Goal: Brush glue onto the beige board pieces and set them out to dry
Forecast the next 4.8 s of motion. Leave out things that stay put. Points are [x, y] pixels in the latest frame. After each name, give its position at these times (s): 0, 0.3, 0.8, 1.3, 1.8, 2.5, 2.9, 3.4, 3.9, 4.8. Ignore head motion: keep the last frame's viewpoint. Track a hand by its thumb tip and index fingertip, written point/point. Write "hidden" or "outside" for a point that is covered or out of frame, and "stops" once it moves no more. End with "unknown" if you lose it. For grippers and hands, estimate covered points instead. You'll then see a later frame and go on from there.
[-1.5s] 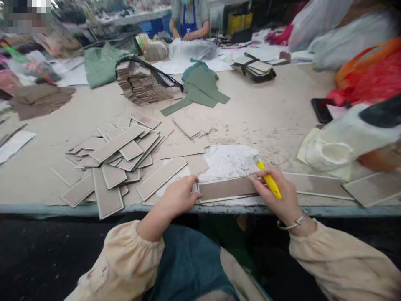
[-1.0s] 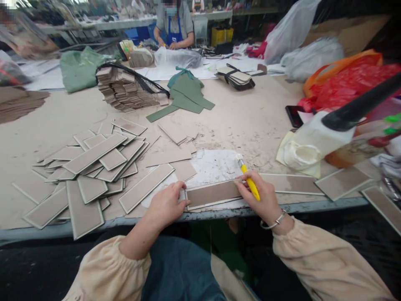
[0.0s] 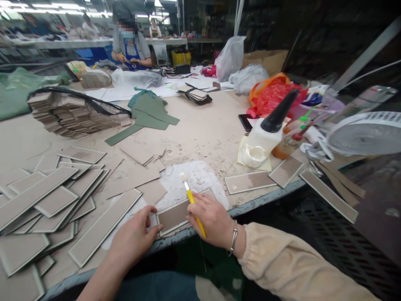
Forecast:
yellow-handled glue brush: [193, 206] [186, 209] [195, 206] [224, 187] [222, 188] [222, 185] [219, 184] stops
left hand: [159, 223]/[156, 213] [160, 222]/[156, 213] [160, 223]/[156, 214] [155, 225]/[153, 225] [155, 227]/[153, 231] [161, 236]/[158, 213] [165, 233]/[161, 210] [196, 218]/[198, 208] [195, 216]/[197, 211] [194, 218]/[196, 212]
right hand: [191, 218]/[190, 215] [180, 234]/[182, 219] [190, 223]/[190, 215] [221, 195]/[219, 192] [219, 196]/[217, 194] [214, 199]/[217, 191] [214, 198]/[216, 193] [213, 199]/[215, 191] stops

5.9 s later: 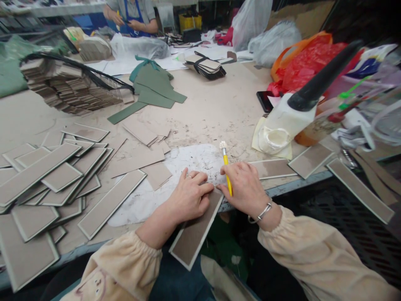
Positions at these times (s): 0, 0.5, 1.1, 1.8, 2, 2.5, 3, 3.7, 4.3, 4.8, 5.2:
beige board with white border: [197, 228] [199, 229] [200, 229] [202, 225] [200, 225] [189, 201] [191, 189] [192, 185] [191, 186] [182, 186] [181, 187]
yellow-handled glue brush: [227, 168] [226, 169] [226, 169] [226, 168] [225, 168] [238, 167] [248, 159] [241, 160] [239, 163] [229, 163] [228, 164]
left hand: [206, 196]/[213, 194] [209, 195]/[213, 193] [207, 197]/[212, 191] [176, 244]/[191, 246] [194, 253]/[190, 246] [173, 221]/[173, 208] [167, 203]/[169, 191] [161, 215]/[163, 184] [158, 202]/[163, 181] [161, 185]/[161, 179] [145, 184]/[150, 176]
right hand: [222, 184]/[222, 176] [222, 184]/[222, 176] [222, 184]/[221, 176] [221, 185]/[221, 176] [221, 185]/[220, 177] [230, 179]/[231, 175] [234, 173]/[245, 166] [225, 170]/[238, 161] [221, 172]/[235, 164] [215, 176]/[227, 168] [214, 174]/[227, 167]

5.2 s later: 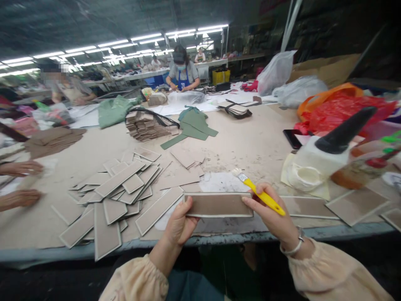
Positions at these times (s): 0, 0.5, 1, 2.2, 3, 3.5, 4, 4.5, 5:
beige board with white border: [219, 205] [215, 205] [209, 204] [215, 208] [214, 208] [214, 207] [215, 208] [211, 211] [203, 204]
yellow-handled glue brush: [259, 192] [253, 197] [251, 200] [242, 206] [240, 206] [260, 197] [254, 201] [240, 206] [250, 210]
left hand: [193, 198]/[195, 192] [199, 202]/[195, 195] [192, 197]/[193, 193] [249, 240]/[239, 207] [222, 239]/[213, 208] [216, 229]/[213, 208] [213, 227]/[212, 207] [212, 231]/[207, 225] [212, 210]/[208, 203]
right hand: [246, 199]/[257, 195] [239, 202]/[250, 197] [237, 205]/[248, 203] [238, 211]/[237, 213] [237, 212]/[236, 213] [253, 204]/[254, 204] [249, 209]/[249, 209] [233, 219]/[238, 213] [238, 215]/[247, 213]

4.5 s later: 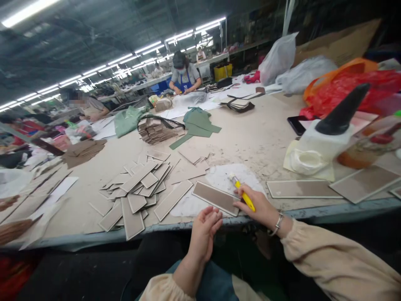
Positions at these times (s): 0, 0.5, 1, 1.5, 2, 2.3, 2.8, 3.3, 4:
beige board with white border: [217, 198] [208, 190] [208, 180] [209, 171] [221, 172] [223, 173] [222, 180] [224, 175] [239, 186]
yellow-handled glue brush: [242, 192] [248, 192] [241, 188] [234, 188] [243, 184] [242, 185] [241, 187] [242, 188] [261, 175]
left hand: [217, 213]/[214, 210] [215, 194]/[213, 190] [217, 188]/[219, 183] [214, 190]/[215, 187] [226, 200]/[226, 200] [227, 199]/[229, 199] [227, 205]/[230, 205] [225, 199]/[228, 203] [235, 209]/[237, 217]
right hand: [237, 203]/[241, 198] [237, 196]/[246, 195] [228, 192]/[239, 190] [221, 189]/[231, 187] [228, 183]/[239, 182] [227, 184]/[239, 184] [227, 186]/[238, 186] [228, 188]/[238, 188] [245, 175]/[258, 175]

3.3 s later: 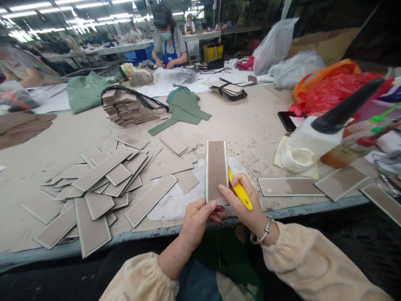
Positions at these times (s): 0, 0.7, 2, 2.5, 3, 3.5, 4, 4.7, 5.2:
beige board with white border: [217, 172] [235, 186] [240, 196] [238, 195] [224, 184] [221, 184] [222, 187] [220, 185] [216, 181]
yellow-handled glue brush: [239, 189] [262, 174] [261, 167] [254, 170] [235, 197] [234, 197] [237, 197] [237, 196] [240, 186]
left hand: [218, 202]/[221, 205] [229, 214]/[229, 220] [236, 218]/[236, 227] [236, 221]/[238, 215] [222, 203]/[220, 194] [222, 203]/[218, 196] [224, 206]/[220, 200] [224, 205]/[220, 204] [220, 201]/[216, 201]
right hand: [223, 188]/[234, 188] [244, 174]/[258, 174] [248, 170]/[258, 171] [240, 170]/[250, 171] [228, 211]/[232, 208] [229, 209]/[232, 208] [232, 204]/[235, 209] [230, 206]/[236, 206] [226, 199]/[237, 193]

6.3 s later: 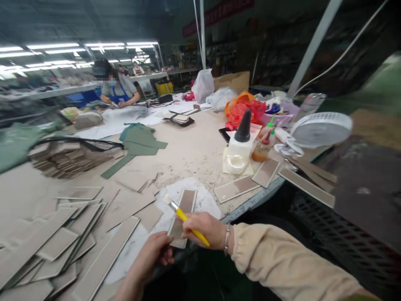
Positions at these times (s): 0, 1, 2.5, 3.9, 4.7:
beige board with white border: [183, 217] [178, 220] hidden [274, 164] [290, 166]
yellow-handled glue brush: [187, 221] [188, 198] [344, 207] [311, 218] [339, 216]
right hand: [182, 239]/[185, 237] [184, 215]/[185, 203] [330, 207]/[334, 209] [301, 218]/[306, 221] [323, 216]/[330, 216]

